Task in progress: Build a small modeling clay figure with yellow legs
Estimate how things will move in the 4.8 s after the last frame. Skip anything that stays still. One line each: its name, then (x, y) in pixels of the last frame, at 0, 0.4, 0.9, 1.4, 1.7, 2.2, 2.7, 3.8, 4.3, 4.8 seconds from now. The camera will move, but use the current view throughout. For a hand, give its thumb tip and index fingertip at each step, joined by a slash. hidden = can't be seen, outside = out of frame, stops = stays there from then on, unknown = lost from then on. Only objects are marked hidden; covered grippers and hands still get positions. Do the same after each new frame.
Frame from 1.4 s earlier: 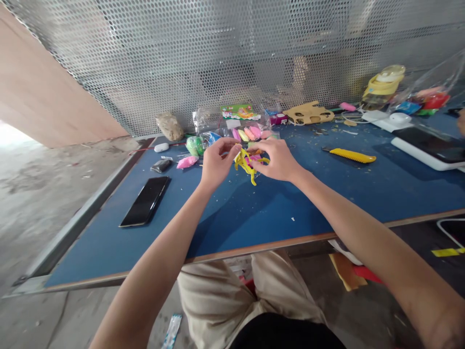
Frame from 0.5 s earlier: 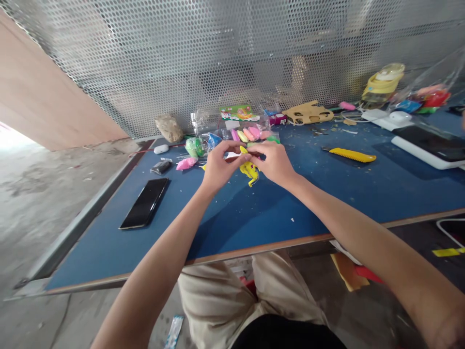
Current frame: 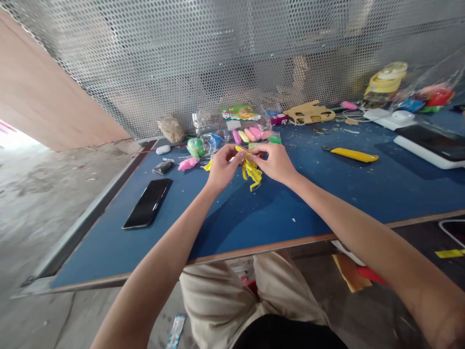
stringy yellow modeling clay: (251, 169) (251, 168) (250, 168) (250, 168) (250, 169) (247, 168) (246, 170) (245, 159) (242, 161) (240, 159)
left hand: (246, 153)/(244, 153) (249, 158)/(247, 156) (247, 156)/(245, 153) (247, 155)/(248, 151) (250, 158)/(249, 154) (245, 156)/(243, 150) (250, 161)/(245, 160) (233, 143)/(234, 141) (234, 148)/(237, 145) (229, 144)/(229, 143)
right hand: (246, 156)/(246, 157) (250, 155)/(249, 157) (261, 163)/(261, 163) (246, 160)/(247, 160) (247, 159)/(250, 161) (265, 144)/(258, 141) (263, 149)/(259, 154) (269, 145)/(272, 140) (269, 137)/(280, 147) (256, 151)/(254, 160)

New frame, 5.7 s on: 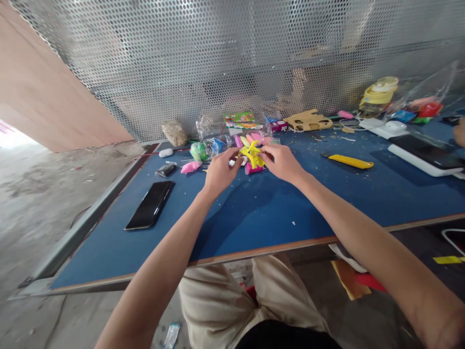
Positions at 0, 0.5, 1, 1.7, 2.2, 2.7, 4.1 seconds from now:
left hand: (243, 160)/(244, 150) (247, 164)/(249, 161) (245, 159)/(244, 160) (236, 150)/(235, 147) (234, 146)/(235, 151) (248, 165)/(249, 156) (237, 160)/(240, 153)
right hand: (260, 154)/(258, 160) (264, 149)/(258, 149) (265, 146)/(261, 147) (260, 150)/(257, 148) (263, 148)/(263, 150) (260, 154)/(262, 162) (259, 154)/(268, 163)

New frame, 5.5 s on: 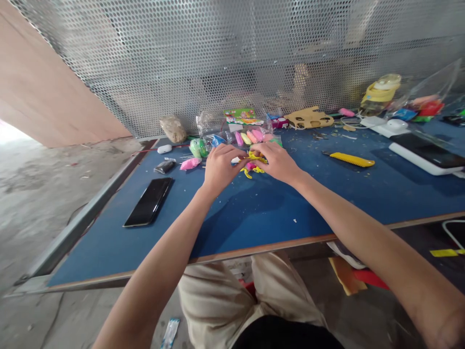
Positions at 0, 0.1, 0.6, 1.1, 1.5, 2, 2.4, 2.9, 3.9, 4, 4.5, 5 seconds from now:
stringy yellow modeling clay: (254, 163) (255, 165) (253, 169) (249, 168) (260, 163) (261, 176) (258, 172) (254, 178) (253, 162) (253, 162) (252, 166) (256, 162)
left hand: (251, 160)/(248, 159) (250, 155)/(248, 153) (250, 161)/(250, 161) (252, 165)/(250, 167) (251, 164)/(250, 166) (256, 167)/(250, 172) (250, 162)/(248, 170) (248, 166)/(251, 164) (242, 162)/(246, 156) stops
right hand: (254, 161)/(249, 154) (253, 160)/(247, 153) (255, 160)/(254, 154) (256, 158)/(253, 159) (266, 140)/(267, 143) (252, 163)/(251, 160) (267, 141)/(263, 145) (255, 166)/(254, 162) (270, 140)/(262, 137) (269, 144)/(256, 144) (253, 156)/(251, 158) (265, 147)/(261, 149)

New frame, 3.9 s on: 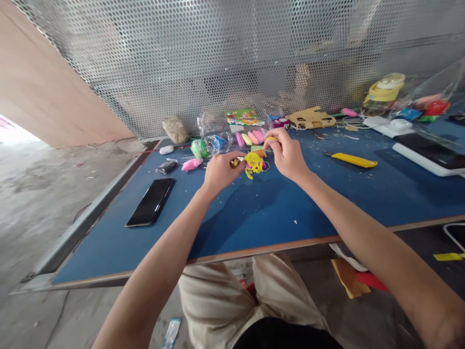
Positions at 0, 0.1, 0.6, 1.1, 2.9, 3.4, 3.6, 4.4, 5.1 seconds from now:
left hand: (243, 163)/(246, 157) (244, 163)/(247, 156) (246, 163)/(247, 159) (249, 165)/(249, 156) (245, 157)/(243, 156) (246, 159)/(245, 162) (248, 160)/(245, 164) (250, 159)/(250, 155) (253, 166)/(254, 163)
right hand: (271, 141)/(262, 138) (269, 145)/(256, 144) (254, 156)/(251, 159) (266, 148)/(262, 149) (272, 147)/(259, 145) (265, 148)/(260, 150) (285, 125)/(275, 124) (291, 117)/(284, 142) (259, 160)/(253, 159)

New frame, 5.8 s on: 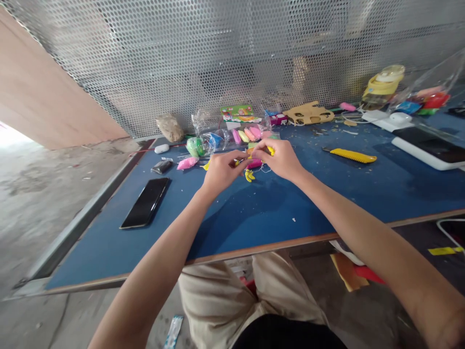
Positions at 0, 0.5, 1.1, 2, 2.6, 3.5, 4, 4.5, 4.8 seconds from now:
stringy yellow modeling clay: (250, 170) (250, 166) (247, 157) (247, 162) (247, 165) (250, 160) (253, 157) (258, 155) (252, 154)
left hand: (251, 161)/(249, 161) (243, 153)/(244, 151) (232, 142)/(232, 146) (240, 150)/(241, 152) (242, 150)/(242, 153) (242, 149)/(245, 151) (234, 153)/(235, 152) (255, 162)/(256, 159) (254, 158)/(252, 159)
right hand: (255, 149)/(255, 153) (271, 138)/(260, 143) (263, 138)/(274, 156) (261, 146)/(262, 148) (261, 137)/(261, 149) (253, 152)/(260, 163) (265, 150)/(271, 155) (265, 147)/(268, 153) (260, 148)/(263, 156)

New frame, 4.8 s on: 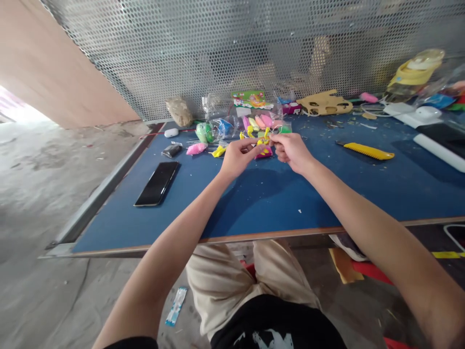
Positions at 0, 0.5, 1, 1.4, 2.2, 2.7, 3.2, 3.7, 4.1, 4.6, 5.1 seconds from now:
left hand: (264, 147)/(262, 147) (259, 145)/(258, 151) (260, 142)/(260, 142) (256, 141)/(255, 142) (258, 140)/(255, 147) (253, 136)/(253, 145) (259, 143)/(256, 143) (256, 140)/(253, 148) (256, 140)/(251, 148) (251, 138)/(251, 145) (251, 135)/(251, 136)

